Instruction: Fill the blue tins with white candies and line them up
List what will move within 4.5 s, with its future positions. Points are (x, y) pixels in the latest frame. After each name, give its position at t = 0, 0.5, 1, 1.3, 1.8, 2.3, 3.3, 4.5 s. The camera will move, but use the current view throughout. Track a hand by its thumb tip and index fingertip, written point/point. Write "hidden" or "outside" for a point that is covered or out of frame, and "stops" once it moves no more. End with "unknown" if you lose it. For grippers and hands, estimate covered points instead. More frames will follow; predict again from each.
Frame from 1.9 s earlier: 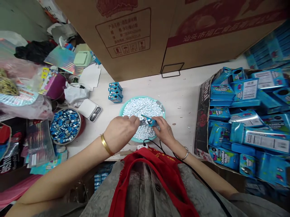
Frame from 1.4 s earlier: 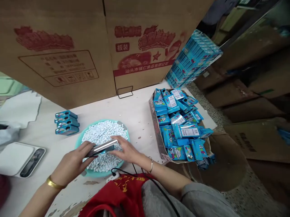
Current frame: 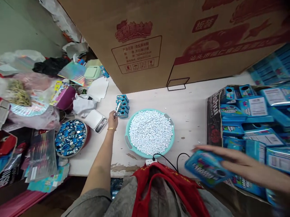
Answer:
metal scoop: (118, 108) (135, 146) (138, 141) (141, 140) (140, 139) (164, 99) (151, 90) (174, 105)
blue candy tin: hidden (178, 147) (181, 134) (180, 126) (182, 125) (177, 123) (180, 112) (189, 113)
left hand: (117, 117)/(116, 112) (131, 150)/(133, 146) (137, 146)/(136, 142) (139, 145)/(139, 141) (139, 144)/(137, 140) (160, 104)/(158, 104) (146, 92)/(146, 92) (166, 104)/(167, 105)

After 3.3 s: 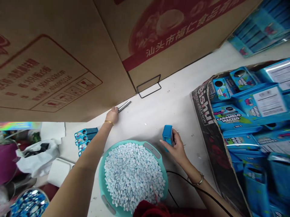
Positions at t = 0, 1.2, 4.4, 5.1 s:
metal scoop: (124, 107) (157, 121) hidden outside
blue candy tin: (168, 136) (181, 142) hidden outside
left hand: (118, 113)/(119, 111) (148, 123)/(149, 124) unknown
right hand: (163, 141)/(171, 129) (173, 149)/(183, 133) unknown

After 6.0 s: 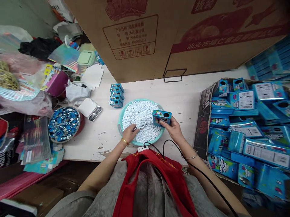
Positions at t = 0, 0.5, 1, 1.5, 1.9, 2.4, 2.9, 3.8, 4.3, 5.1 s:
metal scoop: (141, 126) (141, 125) (145, 125) (127, 125) (138, 126) (139, 124) (147, 124) (138, 126) (143, 124) (132, 128)
blue candy tin: (162, 118) (161, 123) (155, 126) (158, 119) (153, 120) (160, 124) (154, 126) (162, 120) (158, 125) (166, 119)
left hand: (139, 129)/(138, 126) (135, 129)/(136, 124) (137, 126)/(136, 124) (124, 127)/(124, 126) (139, 126)/(139, 123) (136, 127)/(136, 123) (137, 124)/(137, 126) (139, 126)/(139, 123) (136, 127)/(137, 123) (128, 129)/(129, 128)
right hand: (160, 122)/(161, 117) (159, 126)/(161, 120) (157, 129)/(154, 122) (157, 121)/(159, 117) (154, 121)/(156, 117) (159, 127)/(160, 121) (153, 129)/(153, 122) (162, 125)/(166, 119) (158, 128)/(158, 121) (163, 123)/(167, 118)

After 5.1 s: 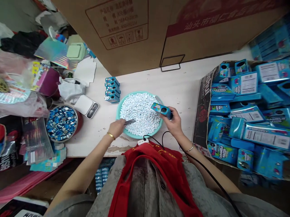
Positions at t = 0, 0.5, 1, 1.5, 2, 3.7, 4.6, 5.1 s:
metal scoop: (130, 122) (136, 121) (141, 116) (138, 113) (107, 96) (211, 148) (189, 134) (147, 132)
blue candy tin: (162, 110) (163, 110) (152, 115) (149, 117) (110, 100) (112, 104) stops
blue candy tin: hidden hidden hidden hidden hidden hidden (205, 166) (176, 153)
left hand: (126, 124)/(126, 123) (134, 123)/(135, 119) (133, 119)/(134, 115) (133, 121)/(133, 113) (107, 105)/(106, 101) (212, 158)/(202, 151) (192, 156)/(181, 142) (146, 145)/(143, 139)
right hand: (160, 115)/(164, 109) (161, 115)/(166, 109) (155, 119)/(154, 112) (148, 121)/(149, 114) (155, 114)/(156, 107) (269, 195)/(260, 188) (236, 194)/(228, 176) (183, 156)/(178, 147)

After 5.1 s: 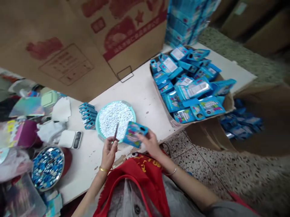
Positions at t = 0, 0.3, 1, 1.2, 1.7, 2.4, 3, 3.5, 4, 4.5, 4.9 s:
metal scoop: (116, 132) (113, 150) (117, 133) (116, 133) (106, 128) (103, 125) (116, 130) (106, 127) (102, 122) (117, 128) (113, 127)
blue candy tin: (135, 134) (133, 120) (120, 120) (122, 114) (121, 117) (115, 122) (123, 114) (117, 119) (115, 121) (123, 112) (124, 113)
left hand: (116, 142)/(116, 140) (110, 153)/(111, 152) (118, 132)/(118, 130) (117, 132)/(116, 130) (103, 132)/(104, 129) (96, 129)/(98, 129) (116, 130)/(116, 128) (102, 131)/(103, 129) (93, 129)/(94, 129) (117, 129)/(117, 128) (109, 131)/(110, 128)
right hand: (138, 133)/(138, 130) (136, 113)/(134, 115) (121, 112)/(120, 116) (123, 112)/(125, 111) (124, 120)/(121, 115) (120, 124)/(116, 119) (125, 117)/(126, 112) (122, 121)/(118, 117) (120, 124)/(115, 119) (125, 116)/(125, 111) (126, 117)/(125, 112)

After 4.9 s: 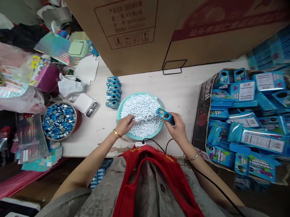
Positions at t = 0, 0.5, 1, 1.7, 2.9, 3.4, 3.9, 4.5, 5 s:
metal scoop: (140, 119) (144, 119) (126, 117) (143, 117) (137, 119) (108, 108) (119, 110) (144, 130) (148, 129)
blue candy tin: (165, 116) (150, 119) (155, 118) (165, 117) (137, 124) (110, 111) (111, 106) stops
blue candy tin: (242, 163) (242, 163) (242, 163) (242, 163) (242, 163) (242, 163) (242, 163) (242, 163) (262, 160)
teal basin of white candies: (141, 116) (141, 116) (141, 116) (141, 116) (141, 116) (139, 117) (146, 114) (156, 116) (156, 116)
left hand: (135, 122)/(135, 119) (138, 122)/(136, 120) (123, 121)/(121, 120) (137, 121)/(137, 118) (131, 127)/(130, 120) (108, 114)/(106, 110) (118, 115)/(116, 111) (141, 137)/(139, 132) (147, 132)/(146, 130)
right hand: (165, 121)/(166, 114) (154, 124)/(152, 116) (157, 123)/(156, 116) (163, 121)/(165, 115) (140, 126)/(140, 114) (162, 99)/(159, 109) (178, 101)/(171, 112) (237, 168)/(247, 165) (256, 165)/(257, 157)

